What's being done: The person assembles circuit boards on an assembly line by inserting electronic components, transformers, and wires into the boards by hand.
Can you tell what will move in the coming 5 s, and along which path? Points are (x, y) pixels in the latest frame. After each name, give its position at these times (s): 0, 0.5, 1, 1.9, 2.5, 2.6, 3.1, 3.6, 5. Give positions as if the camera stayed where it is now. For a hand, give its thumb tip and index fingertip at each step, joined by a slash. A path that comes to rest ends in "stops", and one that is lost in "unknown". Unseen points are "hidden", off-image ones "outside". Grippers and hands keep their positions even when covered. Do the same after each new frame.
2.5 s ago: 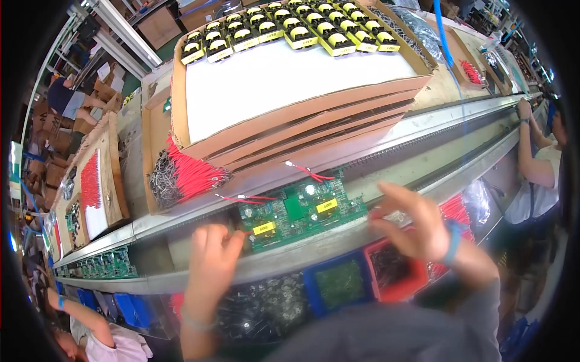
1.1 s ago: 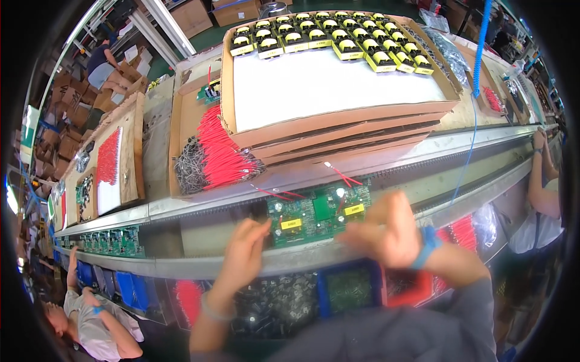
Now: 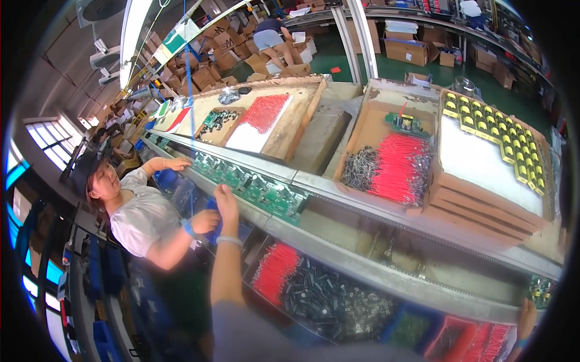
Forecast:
green circuit board panel: (276, 198) (286, 201) (306, 210) (418, 256) (428, 259) stops
green circuit board panel: (236, 177) (248, 183) (260, 190) (347, 224) (354, 226) (353, 227) (358, 228) (349, 225) (349, 225)
left hand: (224, 184)/(220, 183) (239, 165)/(228, 167) (244, 170)/(235, 168) (331, 220)/(328, 194) (338, 229)/(339, 195) (336, 228)/(337, 195) (343, 234)/(341, 201) (352, 303)/(355, 291) (353, 308)/(358, 301)

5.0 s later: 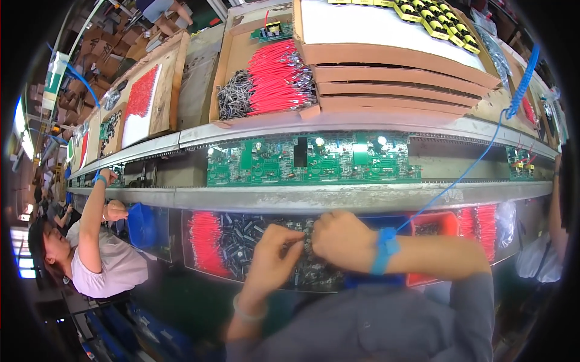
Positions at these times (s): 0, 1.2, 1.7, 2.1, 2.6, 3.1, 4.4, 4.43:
small metal terminal: hidden (287, 237) (356, 180) (377, 174) (376, 175) (376, 178) (338, 200) (336, 203)
left hand: (301, 245)/(302, 236) (287, 238)/(283, 231) (355, 186)/(354, 179) (374, 180)/(375, 175) (373, 181)/(373, 176) (373, 182)/(375, 176) (339, 211)/(344, 192) (336, 212)/(341, 194)
right hand: (327, 248)/(328, 244) (317, 251)/(316, 244) (348, 266)/(342, 255) (394, 251)/(391, 244) (409, 232)/(410, 226) (414, 206)/(417, 202) (399, 178)/(403, 177) (399, 178)/(403, 177)

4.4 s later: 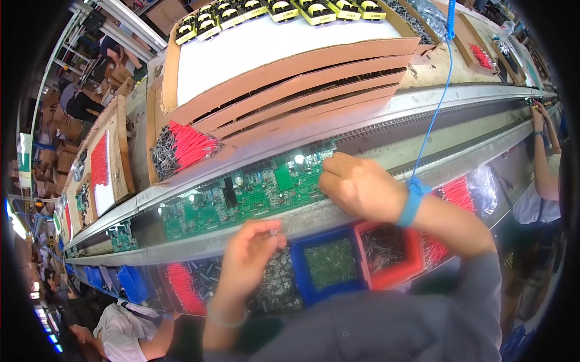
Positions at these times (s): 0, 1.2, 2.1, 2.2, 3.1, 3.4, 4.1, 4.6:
small metal terminal: (274, 233) (255, 212) (257, 212) (257, 210) (250, 201) hidden hidden hidden
left hand: (276, 241)/(277, 223) (253, 218)/(252, 211) (254, 219)/(253, 212) (255, 219)/(254, 213) (251, 217)/(248, 203) (211, 266)/(208, 258) (233, 289)/(234, 275) (232, 263)/(232, 251)
right hand: (333, 189)/(336, 188) (302, 223)/(288, 214) (284, 217)/(285, 212) (281, 213)/(282, 209) (273, 208)/(272, 204) (274, 224)/(271, 218) (261, 286)/(256, 279) (336, 181)/(328, 174)

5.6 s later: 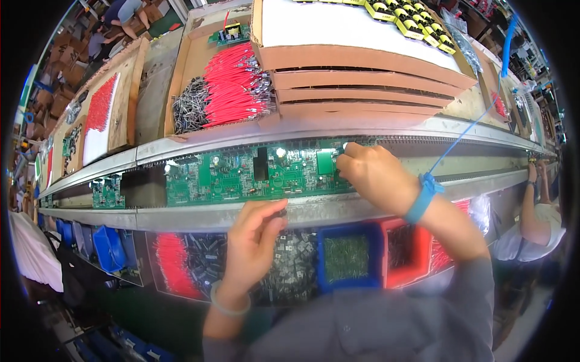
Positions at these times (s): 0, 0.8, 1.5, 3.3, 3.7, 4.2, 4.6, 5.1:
black cylindrical capacitor: (282, 211) (283, 213) (278, 215) (274, 181) (271, 173) (276, 178) (279, 180) (281, 180)
left hand: (278, 221)/(286, 202) (279, 222)/(287, 203) (280, 221)/(281, 200) (268, 188)/(274, 177) (268, 180)/(271, 168) (274, 185)/(274, 175) (276, 187)/(277, 176) (276, 182)/(279, 173)
right hand: (350, 172)/(349, 170) (347, 170)/(345, 164) (345, 171)/(346, 166) (348, 184)/(350, 180) (346, 183)/(349, 178) (347, 184)/(349, 180) stops

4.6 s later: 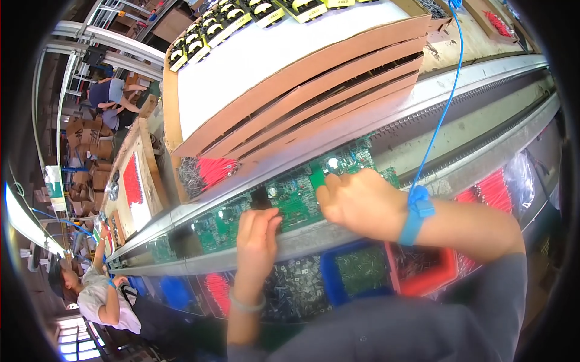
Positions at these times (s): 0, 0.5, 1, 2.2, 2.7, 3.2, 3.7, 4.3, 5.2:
yellow and black transformer: (197, 51) (197, 51) (197, 51) (197, 51) (206, 49) (258, 214) (289, 207) stops
yellow and black transformer: (306, 8) (306, 8) (306, 8) (306, 8) (306, 8) (302, 6) outside (363, 162) (353, 182)
left hand: (278, 220)/(274, 212) (277, 217)/(275, 209) (272, 216)/(273, 210) (240, 199)/(233, 196) (217, 60)/(214, 39) (262, 222)/(246, 195) (289, 215)/(285, 198) (290, 220)/(294, 200) (218, 277)/(215, 268)
right hand: (339, 203)/(338, 199) (336, 208)/(336, 202) (335, 208)/(335, 200) (337, 193)/(333, 181) (374, 195)/(380, 177) (316, 23)/(287, 5) outside (386, 175)/(363, 137) (378, 187)/(356, 176)

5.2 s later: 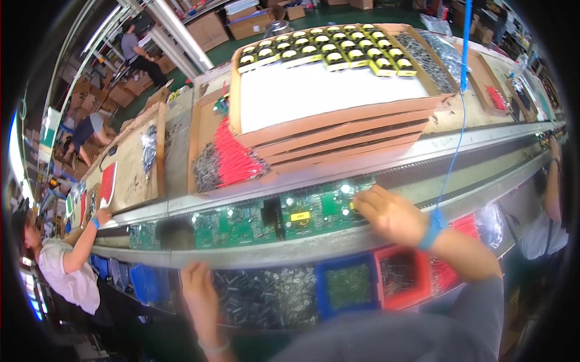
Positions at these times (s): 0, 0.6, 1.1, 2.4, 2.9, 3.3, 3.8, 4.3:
red wire with ring terminal: hidden hidden hidden hidden hidden hidden (221, 184) (330, 187)
red wire with ring terminal: hidden hidden hidden hidden hidden hidden (448, 227) (406, 211)
left hand: (206, 274)/(206, 263) (226, 159)/(233, 149) (225, 142)/(223, 133) (226, 142)/(227, 135) (226, 143)/(223, 132) (219, 141)/(222, 136) (234, 182)/(235, 174) (337, 189)/(339, 181)
right hand: (374, 215)/(359, 203) (382, 214)/(374, 200) (423, 225)/(422, 217) (445, 244)/(441, 235) (453, 243)/(448, 237) (451, 243)/(449, 241) (444, 226)/(449, 218) (399, 215)/(404, 207)

